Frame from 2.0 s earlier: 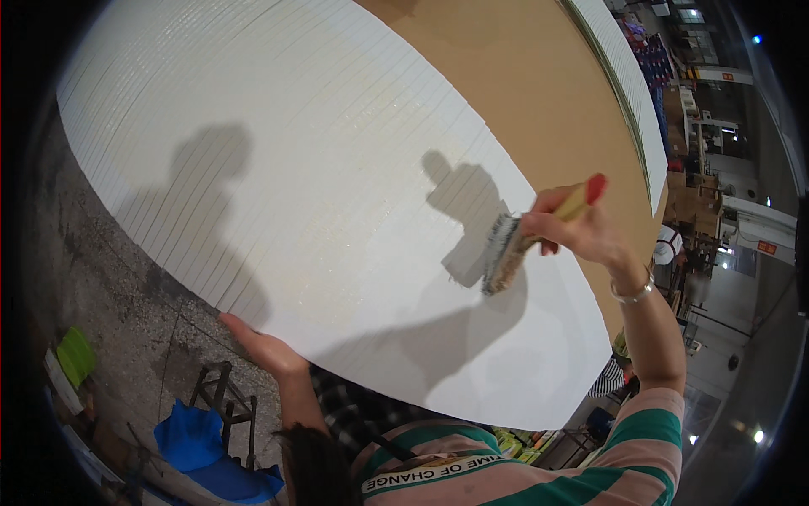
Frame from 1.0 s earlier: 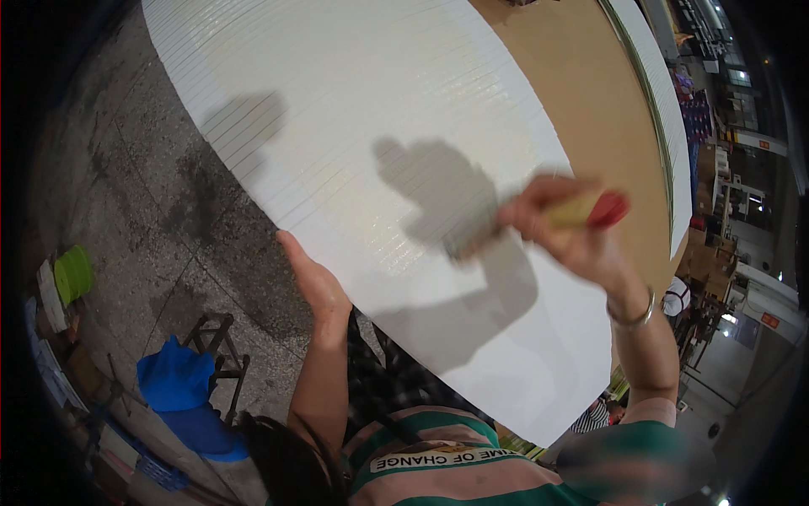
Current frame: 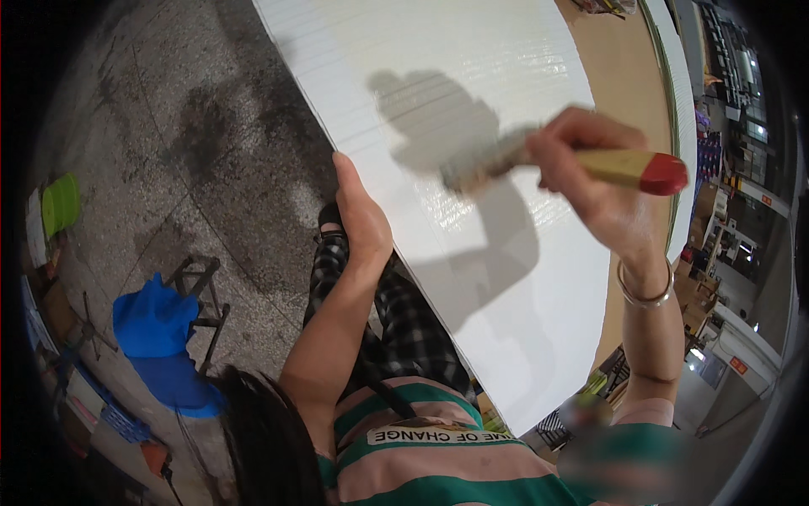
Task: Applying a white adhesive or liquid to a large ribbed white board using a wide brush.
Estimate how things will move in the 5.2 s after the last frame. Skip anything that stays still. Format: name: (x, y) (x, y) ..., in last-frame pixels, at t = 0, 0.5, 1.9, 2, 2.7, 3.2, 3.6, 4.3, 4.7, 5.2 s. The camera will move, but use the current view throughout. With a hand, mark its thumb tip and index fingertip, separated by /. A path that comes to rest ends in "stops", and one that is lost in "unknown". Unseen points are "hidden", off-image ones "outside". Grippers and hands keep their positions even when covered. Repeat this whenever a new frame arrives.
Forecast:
wide wooden brush with red tip: (556, 161) (506, 211) (530, 253) (537, 259) (536, 304) (579, 203) (589, 254) (613, 205) (664, 198) (655, 186)
plastic-lined glue pot with handle: (604, 5) (604, 5) (604, 5) (604, 5) (604, 5) (604, 5) (604, 5) (604, 5) (604, 5) outside
left hand: (330, 156)/(361, 138) (364, 209)/(385, 186) (369, 205)/(387, 181) (369, 206)/(382, 180) (364, 203)/(391, 178) (364, 204)/(385, 181) unknown
right hand: (514, 154)/(539, 165) (492, 210)/(517, 210) (524, 248)/(527, 241) (525, 260)/(529, 253) (523, 306)/(525, 309) (571, 216)/(571, 218) (572, 258)/(577, 261) (621, 194)/(611, 208) (687, 202)/(671, 206) (685, 193)/(664, 201)

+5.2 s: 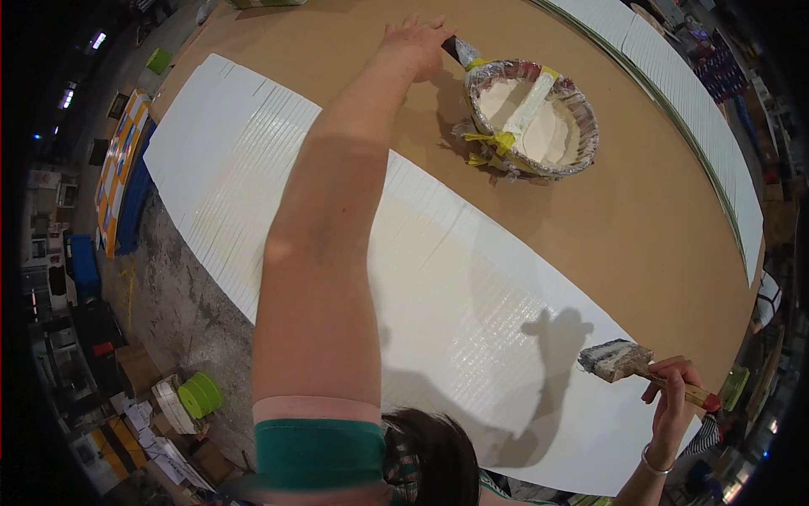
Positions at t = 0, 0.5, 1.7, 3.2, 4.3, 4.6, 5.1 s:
wide wooden brush with red tip: (648, 373) (678, 374) (749, 375) (727, 350) (616, 451) (578, 421) (586, 449)
plastic-lined glue pot with handle: (531, 120) (575, 155) (707, 339) (698, 358) stops
left hand: (429, 53)/(450, 26) (491, 117)/(490, 111) (663, 327)/(671, 318) (356, 437)/(342, 431) (441, 424)/(448, 391) (450, 422)/(457, 388) (437, 413)/(469, 390)
right hand: (679, 368)/(661, 377) (709, 370)/(693, 379) (764, 380)/(758, 372) (744, 353)/(737, 349) (613, 443)/(616, 440) (577, 425)/(579, 418) (581, 454)/(585, 451)

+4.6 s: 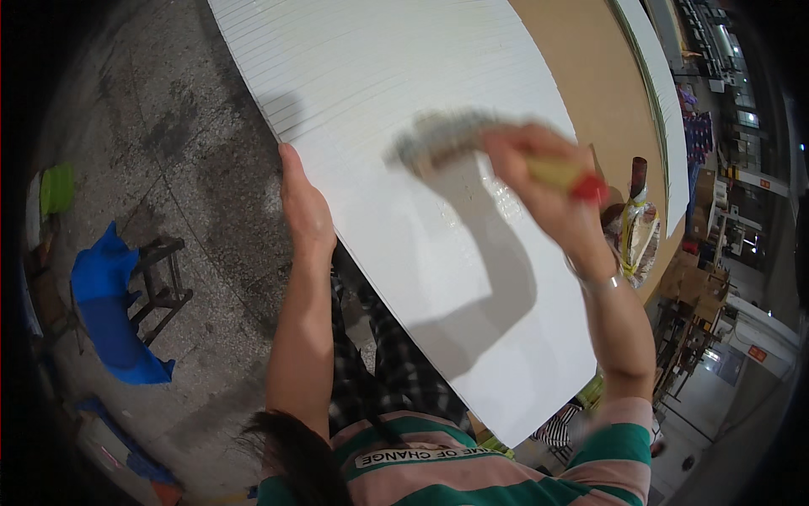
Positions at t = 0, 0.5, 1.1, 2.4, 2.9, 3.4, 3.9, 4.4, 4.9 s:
wide wooden brush with red tip: (493, 152) (502, 222) (421, 138) (472, 256) (504, 294) (516, 296) (554, 178) (478, 46) (465, 4)
left hand: (281, 148)/(308, 139) (267, 163)/(321, 152) (290, 156)/(320, 146) (281, 141)/(305, 133) (275, 145)/(301, 136) (274, 150)/(306, 139) (263, 173)/(282, 166) (275, 184)/(299, 169) (278, 189)/(303, 181)
right hand: (490, 155)/(493, 150) (493, 231)/(499, 234) (398, 132)/(431, 136) (458, 253)/(465, 251) (480, 289)/(503, 298) (515, 301)/(522, 299) (545, 155)/(556, 172) (479, 39)/(497, 62) outside/(466, 16)

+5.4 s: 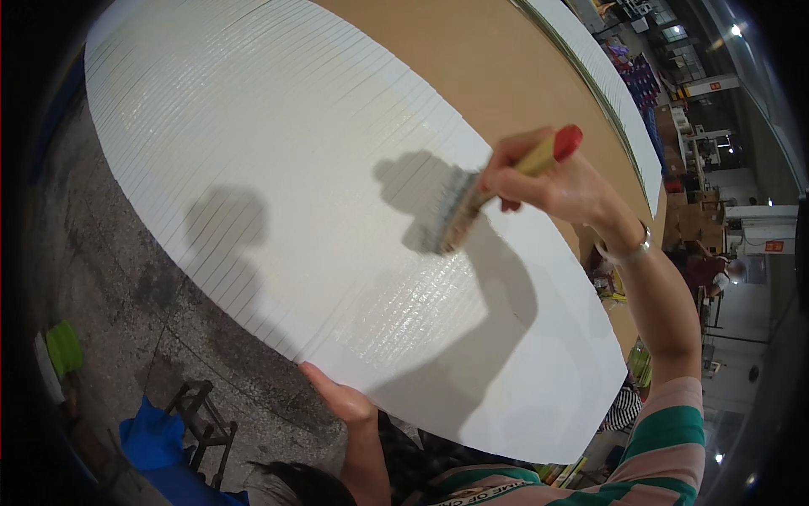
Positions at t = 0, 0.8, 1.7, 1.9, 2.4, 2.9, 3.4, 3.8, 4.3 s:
wide wooden brush with red tip: (496, 186) (483, 125) (517, 139) (557, 249) (551, 197) (561, 242) (587, 295) (593, 301) (611, 304)
left hand: (293, 376)/(312, 334) (297, 373)/(314, 335) (298, 367)/(305, 335) (278, 391)/(293, 344) (283, 367)/(285, 343) (279, 371)/(274, 349) (281, 368)/(274, 349) (274, 363)/(265, 344) (270, 355)/(264, 333)
right hand: (490, 181)/(499, 191) (477, 103)/(478, 122) (517, 127)/(518, 145) (554, 249)/(555, 255) (549, 203)/(541, 204) (563, 238)/(558, 248) (583, 290)/(584, 299) (590, 293)/(589, 302) (602, 301)/(602, 311)

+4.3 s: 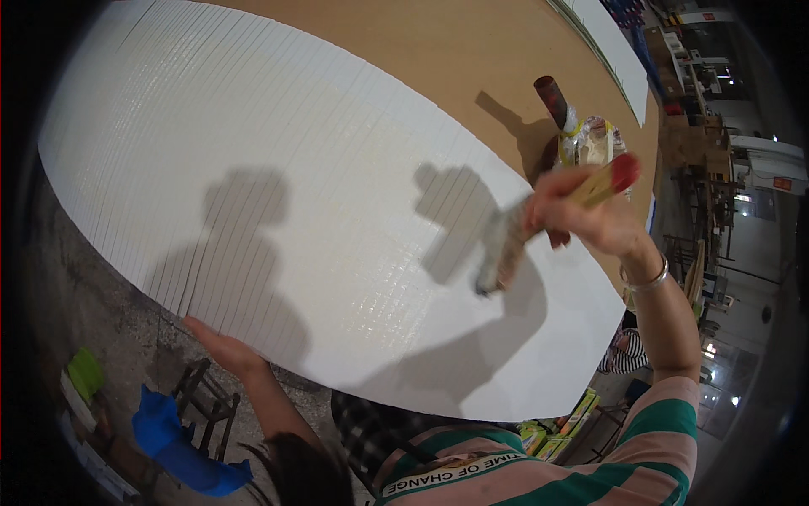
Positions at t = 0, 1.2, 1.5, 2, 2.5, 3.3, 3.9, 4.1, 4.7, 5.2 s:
wide wooden brush with red tip: (546, 218) (363, 195) (433, 227) (512, 301) (522, 252) (494, 169) (678, 163) (637, 164) (646, 173) (647, 184)
left hand: (182, 321)/(192, 303) (190, 299)/(206, 275) (190, 294)/(207, 270) (224, 342)/(231, 304) (319, 367)/(321, 330) (325, 380)/(315, 348) (281, 394)/(296, 363) (274, 389)/(293, 358) (283, 374)/(275, 350) (286, 379)/(280, 348)
right hand: (526, 214)/(536, 229) (338, 200)/(382, 206) (428, 223)/(438, 228) (499, 293)/(514, 297) (527, 251)/(527, 251) (510, 175)/(509, 185) (706, 145)/(687, 156) (653, 137)/(639, 150) (681, 164)/(652, 163) (691, 189)/(662, 180)

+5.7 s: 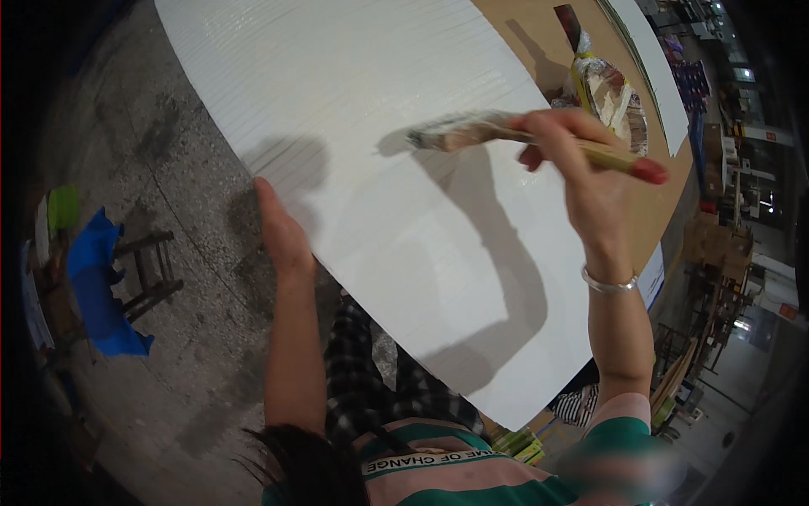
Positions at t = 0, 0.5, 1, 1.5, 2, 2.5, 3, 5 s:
wide wooden brush with red tip: (531, 135) (521, 182) (571, 230) (500, 214) (553, 273) (422, 63) (431, 122) (426, 145)
left hand: (251, 178)/(269, 163) (249, 180)/(273, 163) (252, 181)/(274, 164) (258, 186)/(288, 168) (256, 187)/(287, 173) (269, 190)/(301, 174) (277, 192)/(310, 172) (308, 225)/(340, 198)
right hand: (557, 123)/(536, 130) (512, 201)/(515, 187) (562, 248)/(568, 251) (488, 208)/(509, 212) (541, 264)/(555, 265) (413, 77)/(446, 98) (398, 113)/(425, 124) (429, 158)/(418, 140)

